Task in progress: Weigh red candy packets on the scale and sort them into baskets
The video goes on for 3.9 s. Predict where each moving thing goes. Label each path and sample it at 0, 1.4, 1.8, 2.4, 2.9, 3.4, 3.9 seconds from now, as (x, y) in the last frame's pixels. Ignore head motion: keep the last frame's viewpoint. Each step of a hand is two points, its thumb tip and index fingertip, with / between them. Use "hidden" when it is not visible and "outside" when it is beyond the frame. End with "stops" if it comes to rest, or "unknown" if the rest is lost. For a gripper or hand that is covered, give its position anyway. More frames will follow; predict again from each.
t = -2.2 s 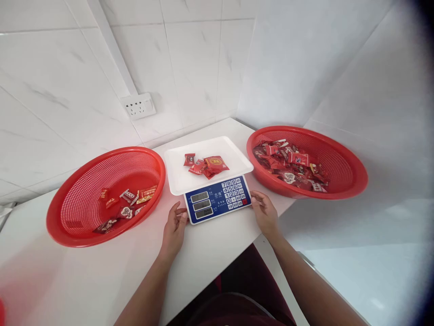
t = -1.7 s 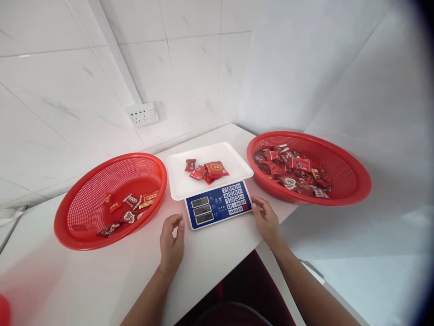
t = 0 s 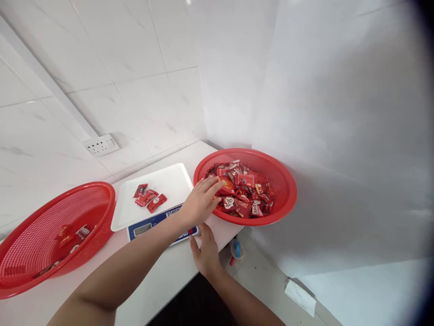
large red and gold packet: (226, 186) (215, 187) hidden hidden hidden hidden hidden
gold and red candy packet: hidden (232, 166) (167, 174) (166, 193) stops
left hand: (218, 198)/(224, 183) (164, 287)/(171, 289) (161, 290)/(171, 288) (162, 294)/(172, 292) stops
right hand: (192, 236)/(194, 221) (228, 163)/(226, 160) (161, 177)/(156, 172) (154, 186)/(153, 173) (189, 223)/(191, 221) (194, 225)/(197, 223) (192, 226)/(195, 223)

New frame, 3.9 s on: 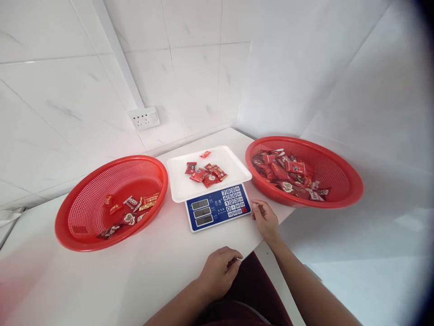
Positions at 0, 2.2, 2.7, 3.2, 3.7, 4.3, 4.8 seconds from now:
dark red candy packet: (191, 168) (191, 168) (191, 168) (191, 168) (191, 168) (191, 168) (181, 166)

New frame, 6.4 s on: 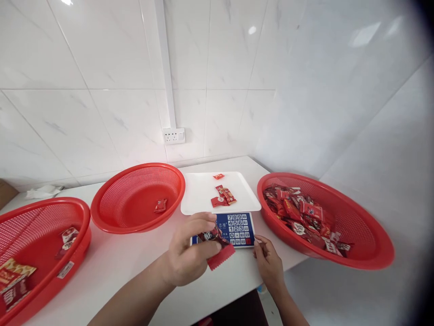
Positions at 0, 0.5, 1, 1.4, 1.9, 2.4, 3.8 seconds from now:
dark red candy packet: (216, 246) (165, 195) (146, 199) (134, 201) stops
red packet with white circle: (219, 201) (219, 201) (219, 201) (219, 201) (214, 201) (206, 192) (141, 199)
gold and red candy packet: (228, 196) (228, 196) (227, 194) (223, 183) (122, 218) stops
small red candy packet: (220, 189) (220, 189) (220, 189) (220, 189) (220, 189) hidden (175, 178)
left hand: (215, 239)/(219, 251) (163, 189)/(165, 197) (145, 189)/(147, 184) (160, 204)/(162, 208) (148, 214)/(154, 217) (167, 215)/(172, 199) (159, 218)/(166, 201)
right hand: (255, 242)/(254, 237) (257, 241)/(256, 238) (230, 199)/(229, 194) (223, 186)/(220, 184) (214, 202)/(207, 194) (206, 185)/(201, 183) (191, 173)/(192, 163)

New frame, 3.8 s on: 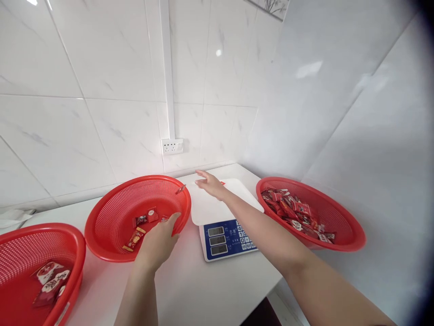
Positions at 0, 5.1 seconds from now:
small red candy packet: (180, 189) (162, 204)
right hand: (199, 183)/(197, 173) (300, 223)/(300, 222)

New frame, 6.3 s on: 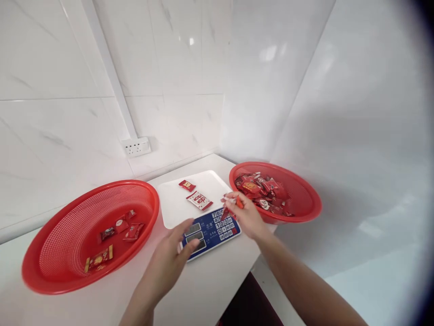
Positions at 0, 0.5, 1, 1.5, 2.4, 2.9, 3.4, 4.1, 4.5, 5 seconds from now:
red candy with white label: (226, 210) (194, 225) (183, 211) stops
small orange-red candy: (239, 203) (217, 221) (207, 203) (216, 188) (232, 189) (209, 200) (213, 202) stops
small red and white candy: hidden (207, 220) (199, 202) (203, 199) (210, 196) stops
left hand: (192, 235)/(189, 219) (186, 228)/(190, 227) (173, 221)/(161, 203) (168, 221)/(158, 205) (167, 222)/(162, 208) (167, 223)/(163, 209) (162, 221)/(158, 209) stops
right hand: (226, 201)/(227, 197) (201, 224)/(201, 217) (196, 206)/(195, 198) (205, 192)/(203, 181) (219, 190)/(220, 184) (211, 199)/(208, 189) (235, 205)/(233, 196) (270, 200)/(268, 196) (280, 180)/(278, 178) (269, 182)/(266, 182)

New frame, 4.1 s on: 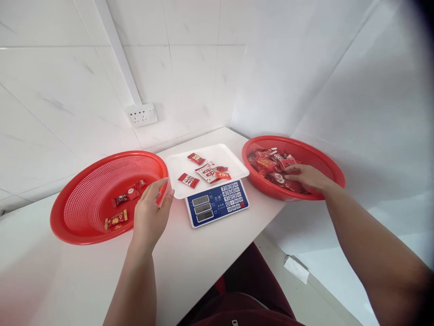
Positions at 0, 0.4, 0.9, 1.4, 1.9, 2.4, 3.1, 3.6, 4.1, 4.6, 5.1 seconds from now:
left hand: (171, 190)/(166, 179) (169, 189)/(164, 179) (168, 190)/(163, 179) (167, 191)/(163, 180) (170, 191)/(165, 181) (180, 192)/(176, 181) (238, 259)/(241, 249) (238, 259)/(241, 249) (237, 260)/(241, 250) (236, 260)/(240, 251) (222, 276)/(227, 257)
right hand: (284, 176)/(283, 172) (301, 155)/(299, 153) (288, 156)/(284, 156) (269, 160)/(267, 159) (229, 164)/(226, 151) (254, 208)/(250, 206) (256, 216)/(250, 214) (258, 224)/(251, 220) (258, 226)/(252, 222) (257, 225)/(251, 221) (232, 202)/(229, 198)

